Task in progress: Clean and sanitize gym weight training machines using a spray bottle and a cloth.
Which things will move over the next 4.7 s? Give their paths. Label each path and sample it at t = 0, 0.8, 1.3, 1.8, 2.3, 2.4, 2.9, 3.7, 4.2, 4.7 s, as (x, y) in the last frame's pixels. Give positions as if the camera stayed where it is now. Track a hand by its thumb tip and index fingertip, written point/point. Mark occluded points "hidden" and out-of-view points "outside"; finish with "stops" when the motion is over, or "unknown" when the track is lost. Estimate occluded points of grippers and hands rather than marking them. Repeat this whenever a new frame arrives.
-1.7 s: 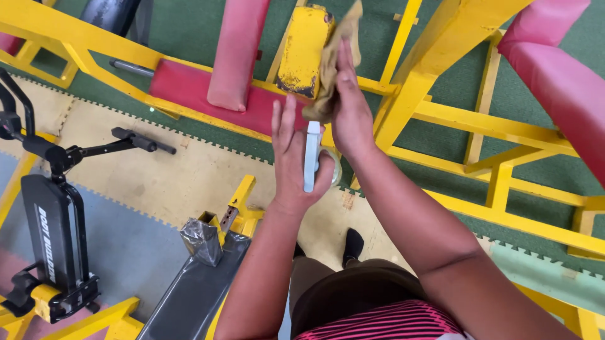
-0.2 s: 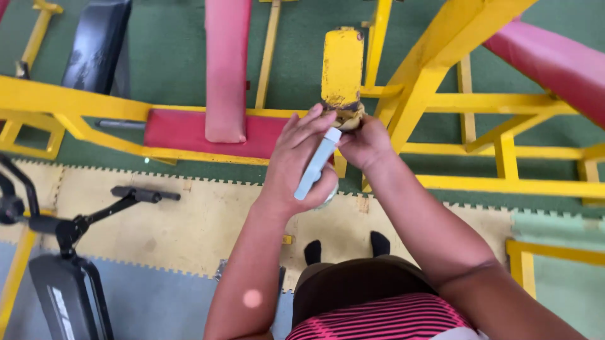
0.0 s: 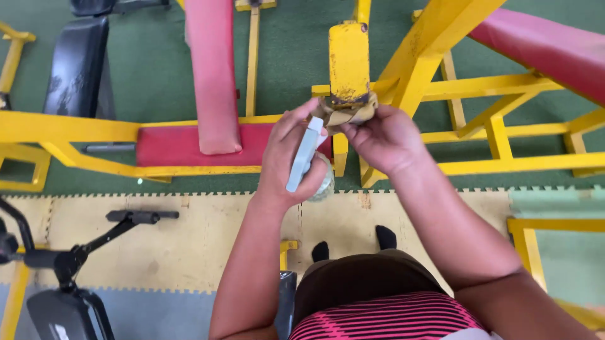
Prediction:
clear spray bottle with light blue trigger head: (314, 168) (290, 164) (291, 161) (295, 166) (357, 159) (370, 158) (399, 159) (334, 195) (310, 178) (311, 176)
tan cleaning cloth: (348, 110) (328, 40) (325, 64) (315, 40) (325, 65) (325, 65) (325, 65) (327, 95) (322, 96) (306, 46)
left hand: (313, 159)/(319, 137) (296, 144)/(302, 121) (298, 145)/(306, 123) (303, 147)/(309, 122) (376, 133)/(353, 93) (389, 137)/(365, 92) (374, 125)/(338, 43) (326, 102)/(327, 90) (325, 109)/(341, 103) (327, 88)/(331, 63)
right hand: (370, 105)/(350, 95) (334, 67)/(331, 34) (335, 101)/(332, 67) (320, 64)/(320, 24) (363, 175)/(366, 85) (368, 177)/(378, 83) (386, 160)/(396, 99) (316, 174)/(327, 147) (296, 145)/(316, 144) (298, 158)/(314, 134)

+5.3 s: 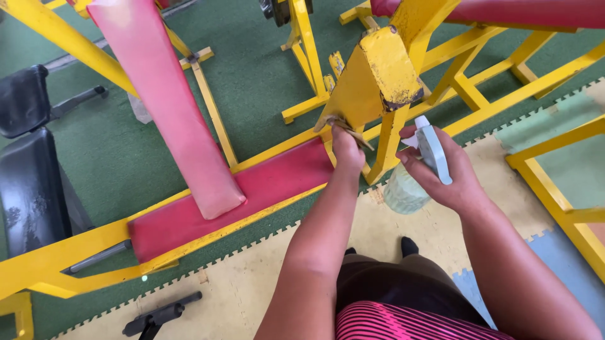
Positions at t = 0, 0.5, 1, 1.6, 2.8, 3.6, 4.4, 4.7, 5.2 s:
clear spray bottle with light blue trigger head: (418, 173) (439, 161) (473, 157) (429, 179) (349, 185) (354, 220) (448, 166) (455, 125) (474, 115)
tan cleaning cloth: (340, 128) (378, 38) (379, 68) (372, 144) (329, 162) (328, 193) (406, 126) (381, 113) (422, 79)
left hand: (333, 120)/(343, 113) (378, 60)/(367, 24) (380, 92)/(349, 65) (376, 158)/(372, 143) (322, 167)/(307, 156) (325, 199)/(320, 197) (379, 138)/(366, 133) (369, 96)/(344, 87) (419, 67)/(386, 50)
right hand: (404, 157)/(405, 134) (431, 147)/(424, 120) (455, 149)/(440, 121) (414, 177)/(395, 153) (342, 183)/(329, 167) (343, 217)/(332, 195) (440, 158)/(438, 134) (441, 101)/(438, 75) (477, 89)/(483, 60)

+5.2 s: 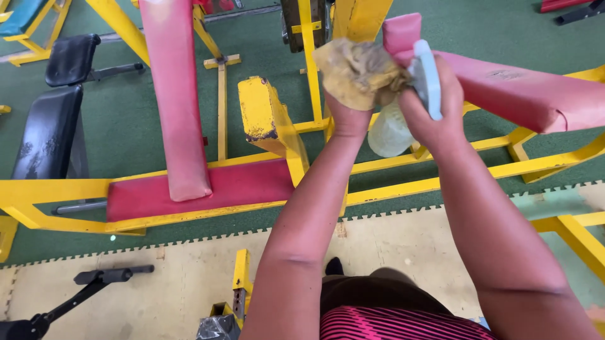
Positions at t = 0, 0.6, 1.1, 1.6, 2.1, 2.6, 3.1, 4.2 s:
clear spray bottle with light blue trigger head: (403, 113) (408, 121) (453, 92) (435, 130) (428, 149) (418, 169) (423, 167) (413, 180)
tan cleaning cloth: (361, 72) (390, 55) (431, 17) (416, 85) (410, 111) (396, 137) (384, 145) (394, 147)
left hand: (375, 71)/(350, 52) (375, 76)/(369, 62) (417, 39)/(419, 22) (402, 96)/(398, 89) (396, 120)/(392, 115) (383, 145)/(379, 139) (380, 153)/(378, 149) (380, 157)/(376, 148)
right hand: (406, 90)/(412, 67) (402, 105)/(397, 56) (450, 78)/(453, 15) (427, 122)/(421, 87) (419, 144)/(410, 113) (407, 163)/(395, 136) (406, 152)/(401, 139) (401, 174)/(389, 151)

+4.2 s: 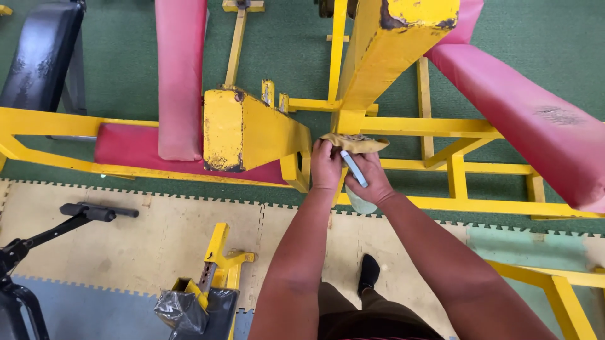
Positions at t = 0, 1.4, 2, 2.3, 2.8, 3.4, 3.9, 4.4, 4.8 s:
clear spray bottle with light blue trigger head: (359, 187) (330, 228) (348, 201) (351, 165) (337, 170) (421, 187) (488, 179) (404, 152) (417, 186)
tan cleaning cloth: (354, 144) (326, 194) (345, 156) (354, 111) (337, 122) (380, 130) (521, 51) (372, 72) (372, 91)
left hand: (339, 150)/(336, 139) (314, 196)/(310, 188) (329, 166)/(328, 161) (334, 121)/(332, 114) (322, 128)/(319, 118) (374, 145)/(372, 140) (500, 124)/(516, 95) (474, 203)/(408, 150) (483, 200)/(369, 135)
right hand: (350, 176)/(344, 148) (319, 221)/(317, 196) (338, 195)/(336, 163) (343, 156)/(343, 118) (327, 161)/(326, 127) (414, 180)/(402, 150) (481, 162)/(488, 85) (393, 166)/(378, 85) (401, 201)/(377, 91)

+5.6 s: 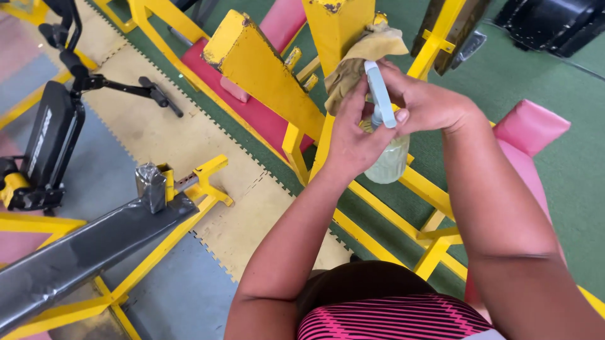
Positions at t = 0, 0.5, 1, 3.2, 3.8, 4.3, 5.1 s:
clear spray bottle with light blue trigger head: (385, 134) (372, 141) (376, 126) (371, 129) (368, 152) (369, 162) (378, 160)
tan cleaning cloth: (364, 57) (386, 48) (401, 49) (409, 42) (404, 82) (394, 116) (406, 58)
left hand: (406, 118)/(371, 69) (390, 130)/(352, 84) (400, 93)/(375, 67) (395, 105)/(370, 75) (390, 140)/(367, 114) (387, 153)/(369, 128) (398, 151)/(377, 124)
right hand: (386, 137)/(361, 69) (364, 93)/(377, 51) (386, 72)/(387, 61) (431, 29)/(460, 10) (394, 94)/(398, 80) (387, 115)/(386, 104) (391, 45)/(378, 42)

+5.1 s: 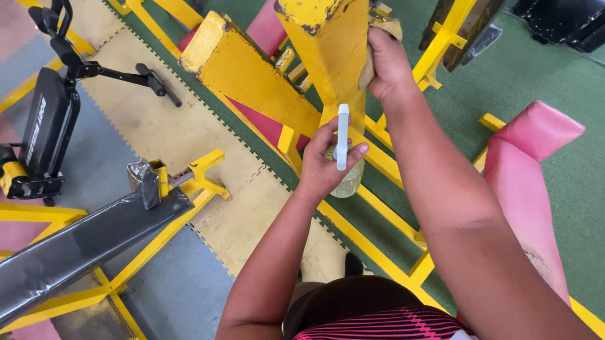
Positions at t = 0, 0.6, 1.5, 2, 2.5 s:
clear spray bottle with light blue trigger head: (344, 159) (346, 157) (338, 167) (303, 150) (301, 142)
tan cleaning cloth: (380, 42) (371, 41) (378, 106) (376, 101) (380, 37)
left hand: (365, 150)/(344, 118) (367, 147)/(345, 117) (369, 151)/(350, 126) (328, 141)/(321, 108) (323, 133)/(322, 98)
right hand: (361, 28)/(350, 24) (378, 67)/(378, 29) (349, 125)/(359, 107) (349, 121)/(354, 101) (355, 72)/(362, 36)

